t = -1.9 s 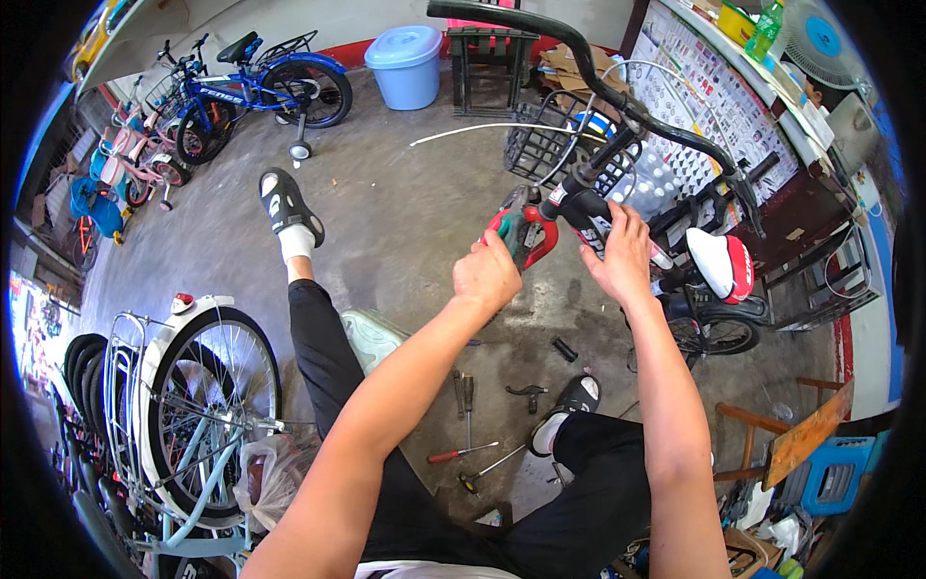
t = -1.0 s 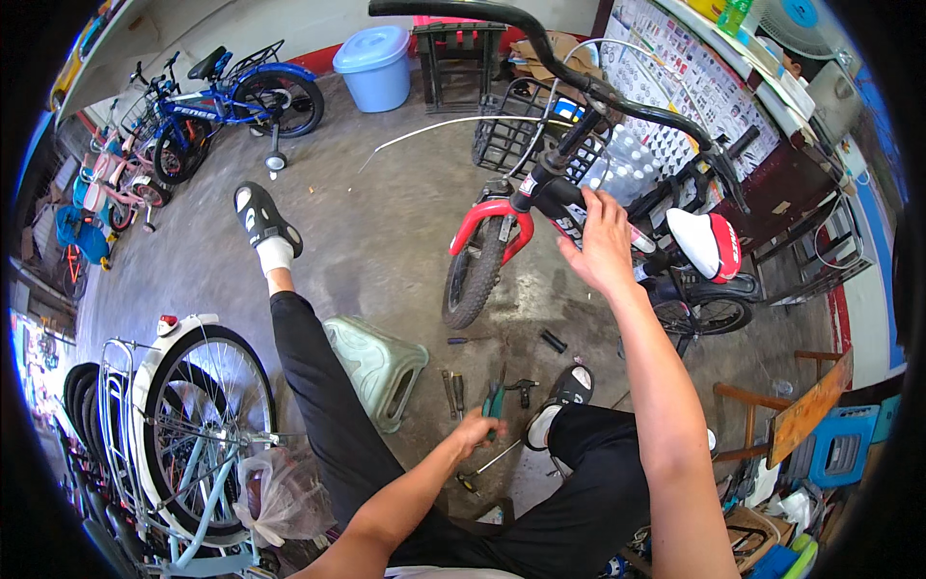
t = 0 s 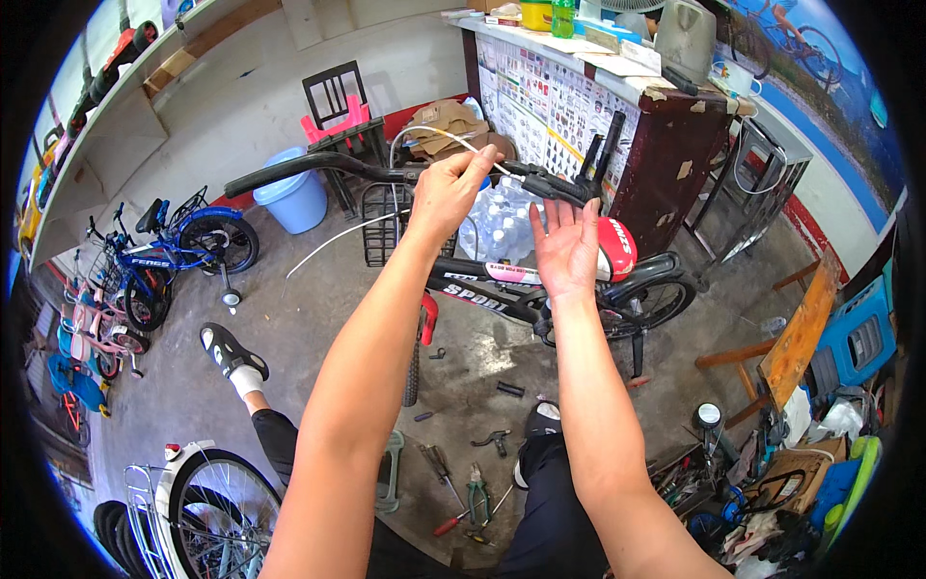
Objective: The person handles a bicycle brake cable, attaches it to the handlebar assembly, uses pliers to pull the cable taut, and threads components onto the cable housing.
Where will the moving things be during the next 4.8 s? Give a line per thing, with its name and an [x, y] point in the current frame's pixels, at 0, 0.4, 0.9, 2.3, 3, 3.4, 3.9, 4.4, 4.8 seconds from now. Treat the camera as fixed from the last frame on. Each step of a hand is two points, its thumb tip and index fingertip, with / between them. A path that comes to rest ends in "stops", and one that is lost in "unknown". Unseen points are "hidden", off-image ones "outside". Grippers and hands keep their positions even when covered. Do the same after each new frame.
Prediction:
left hand: [491, 148]/[493, 158] [487, 153]/[489, 160] [482, 147]/[485, 158] [464, 147]/[481, 159] [445, 144]/[462, 160] [483, 164]/[497, 143] [496, 176]/[495, 164] [497, 176]/[499, 167] [520, 182]/[522, 174]
right hand: [599, 201]/[572, 184] [588, 196]/[569, 189] [566, 194]/[537, 179] [584, 180]/[559, 178] [586, 191]/[548, 195] [561, 193]/[545, 197] stops

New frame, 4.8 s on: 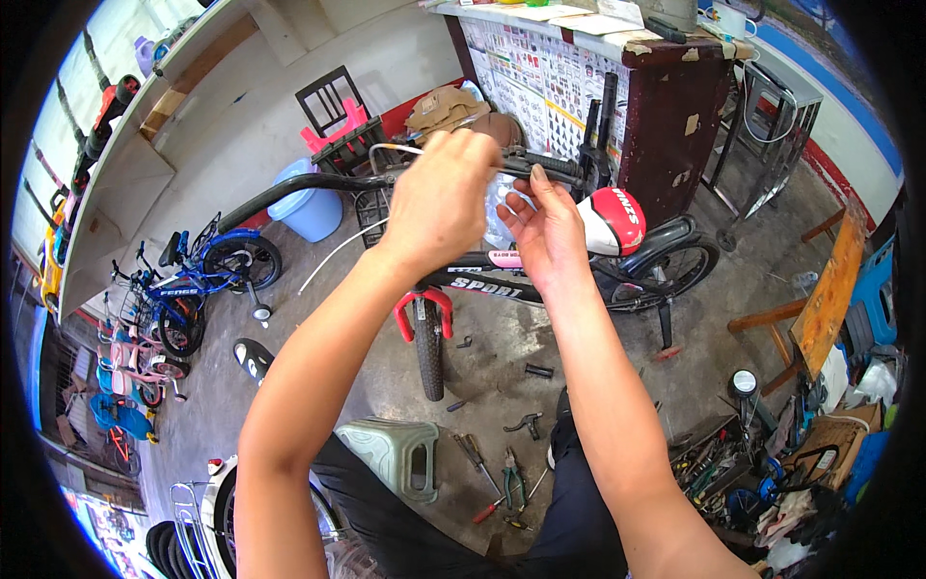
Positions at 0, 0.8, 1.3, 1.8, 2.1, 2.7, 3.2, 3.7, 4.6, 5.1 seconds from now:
white brake cable: [405, 148] [417, 162] [425, 152] [437, 164] [440, 169] [434, 170] [446, 160] [421, 156] [370, 150] [370, 150]
black brake lever with silver adjuster: [518, 168] [529, 168] [540, 168] [542, 170] [545, 167] [540, 170] [545, 169] [525, 165] [482, 215] [482, 215]
long black handlebar grip: [558, 169] [556, 168] [555, 167] [555, 169] [556, 167] [554, 169] [555, 169] [555, 166] [560, 170] [557, 203]
left hand: [488, 172]/[486, 163] [513, 187]/[507, 179] [506, 173]/[502, 169] [500, 204]/[521, 186] [528, 190]/[533, 182] [512, 198]/[513, 188] [518, 199]/[527, 192] [432, 103]/[403, 77] [485, 492]/[483, 488] [457, 348]/[453, 315]
right hand: [539, 170]/[527, 173] [541, 167]/[527, 173] [537, 167]/[524, 175] [536, 165]/[523, 176] [538, 167]/[524, 174] [534, 166]/[522, 177] [535, 164]/[524, 176] [538, 166]/[521, 181] [567, 165]/[576, 152] [558, 218]/[557, 189]

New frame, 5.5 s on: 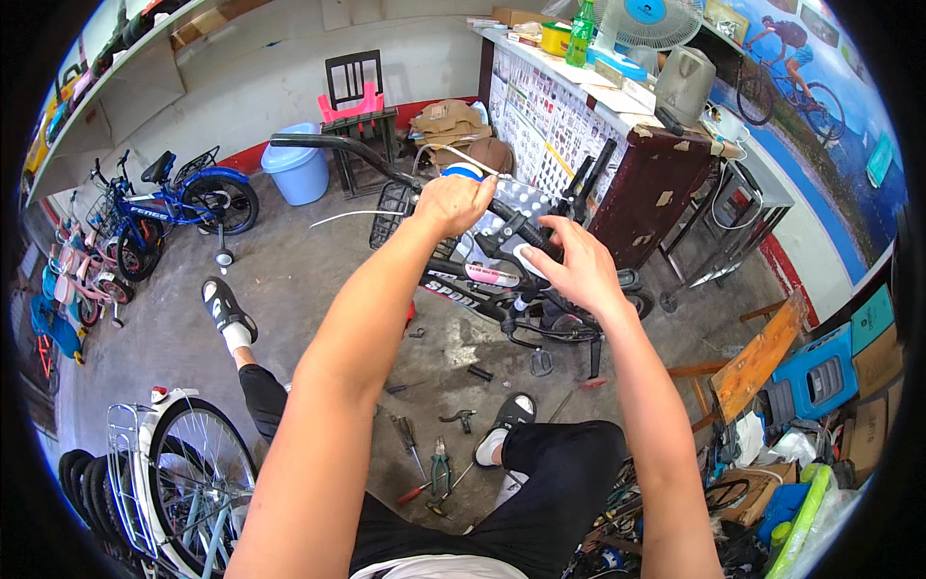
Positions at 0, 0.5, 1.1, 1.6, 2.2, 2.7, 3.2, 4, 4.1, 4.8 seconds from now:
black brake lever with silver adjuster: [499, 242] [506, 245] [565, 346] [468, 332] [416, 421] [421, 440] [437, 425] stops
long black handlebar grip: [543, 243] [545, 247] [587, 369] [497, 327] [477, 323] [481, 323] [488, 322] [564, 251] [564, 249] [573, 254]
left hand: [489, 194]/[474, 197] [483, 198]/[477, 197] [495, 178]/[473, 192] [464, 285]/[445, 255] [410, 417]/[414, 422] [414, 450]/[412, 454] [424, 465]/[424, 469] [496, 211]/[515, 178] [495, 214]/[513, 182] [493, 219]/[513, 188]
right hand: [526, 254]/[545, 223] [502, 216]/[505, 238] [584, 329]/[578, 342] [471, 340]/[482, 321] [461, 335]/[459, 313] [468, 331]/[468, 300] [481, 331]/[480, 303] [541, 248]/[560, 251] [539, 246]/[559, 249] [610, 231]/[586, 220]

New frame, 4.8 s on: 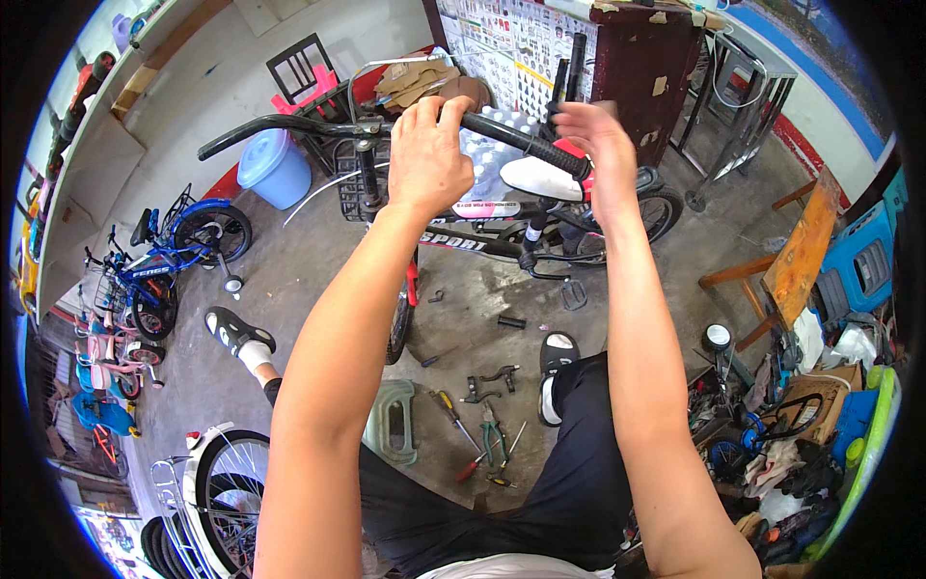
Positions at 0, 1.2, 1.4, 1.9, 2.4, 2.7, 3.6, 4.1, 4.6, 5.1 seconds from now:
black brake lever with silver adjuster: [477, 391] [477, 391] [477, 391] [477, 391] [475, 392] [473, 385] [458, 368] [456, 406] [422, 396] [434, 400]
black brake lever: [502, 375] [502, 375] [502, 375] [502, 375] [502, 375] [502, 375] [485, 340] [507, 321] [494, 320] [477, 326]
long black handlebar grip: [560, 159] [514, 143] [508, 153] stops
left hand: [451, 147]/[462, 103] [460, 158]/[459, 94] [445, 176]/[428, 111] [473, 420]/[460, 411] [480, 398]/[466, 395] [477, 392]/[462, 394] [460, 375]/[462, 377] [449, 408]/[450, 384] [444, 391]/[413, 361] [445, 391]/[428, 365]
right hand: [595, 119]/[564, 116] [569, 88]/[515, 99] [567, 95]/[528, 100] [640, 148]/[628, 139] [623, 166]/[609, 153] [516, 308]/[519, 300] [493, 359]/[489, 327] [501, 350]/[500, 284] [485, 334]/[481, 285] [485, 344]/[469, 289]

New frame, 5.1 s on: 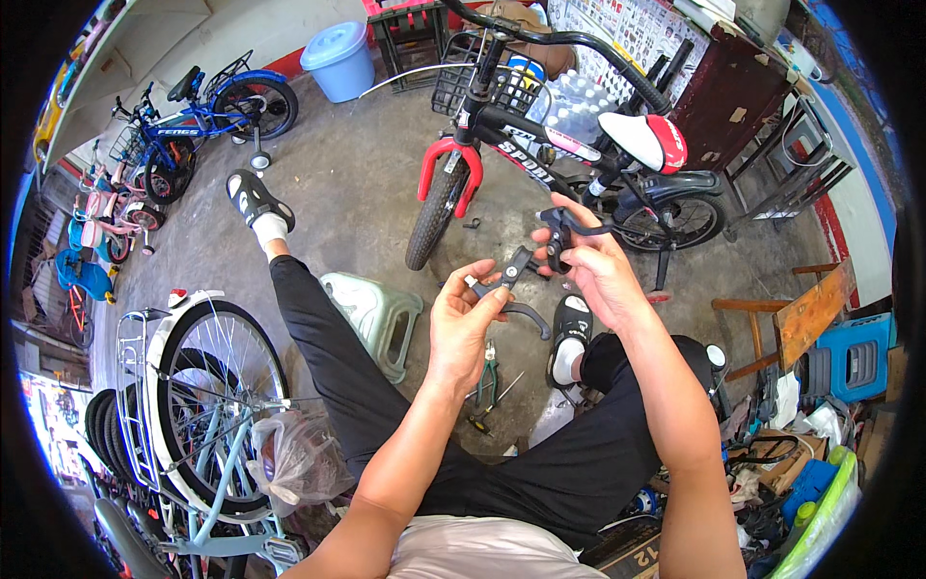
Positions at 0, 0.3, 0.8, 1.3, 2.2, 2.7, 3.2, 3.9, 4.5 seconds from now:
black brake lever with silver adjuster: [509, 287] [507, 276] [509, 278] [502, 283] [476, 255] [492, 252] [495, 259] [496, 254] [515, 267]
black brake lever: [561, 233] [550, 232] [568, 224] [570, 233] [548, 237] [547, 231] [549, 232] [549, 254] [558, 269]
left hand: [503, 291]/[489, 263] [496, 288]/[485, 264] [502, 293]/[489, 266] [497, 294]/[495, 267] [463, 268]/[459, 261] [488, 262]/[470, 254] [499, 278]/[478, 248] [489, 260]/[478, 236] [513, 280]/[503, 251]
right hand: [563, 253]/[557, 200] [550, 257]/[550, 197] [568, 253]/[557, 194] [548, 251]/[561, 199] [558, 249]/[551, 210] [558, 240]/[558, 207] [557, 242]/[561, 209] [555, 245]/[546, 231] [551, 248]/[544, 240]

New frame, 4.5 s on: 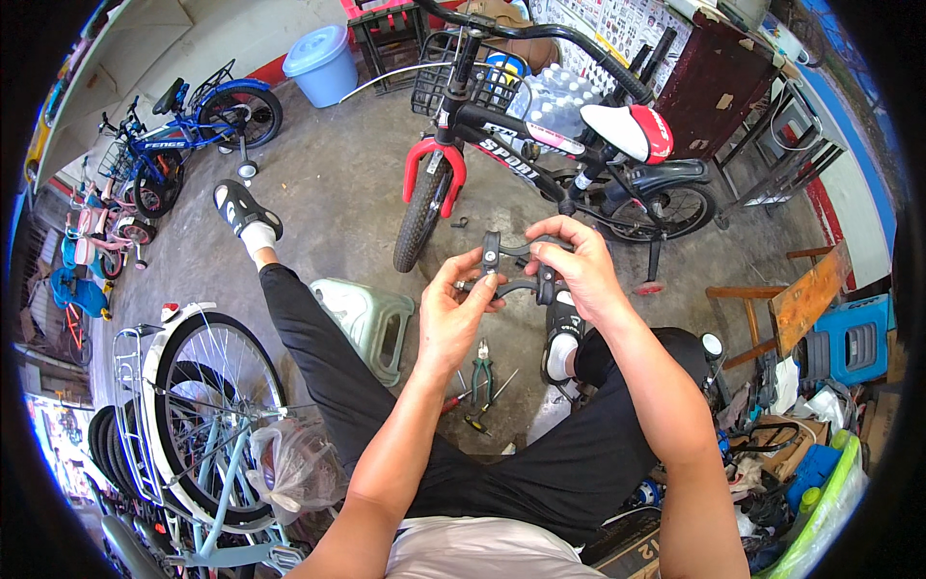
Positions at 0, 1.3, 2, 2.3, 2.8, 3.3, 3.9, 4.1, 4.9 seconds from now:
black brake lever with silver adjuster: [492, 269] [474, 270] [538, 237] [682, 196] [691, 266] [523, 278] hidden hidden hidden
black brake lever: [543, 266] [488, 279] [553, 238] [694, 201] [701, 269] [531, 271] hidden hidden hidden
left hand: [498, 279]/[487, 251] [465, 271]/[488, 263] [506, 344]/[508, 338] [473, 384]/[473, 391] [471, 401]/[468, 406] [493, 396]/[492, 400] [494, 392]/[495, 397] [498, 392]/[501, 396] [416, 281]/[408, 266]
right hand: [535, 246]/[528, 237] [498, 266]/[498, 255] [542, 257]/[555, 221] [679, 213]/[697, 191] [689, 264]/[703, 260] [524, 291]/[532, 274] [506, 253]/[539, 244] [478, 282]/[506, 263] [508, 186]/[514, 173]

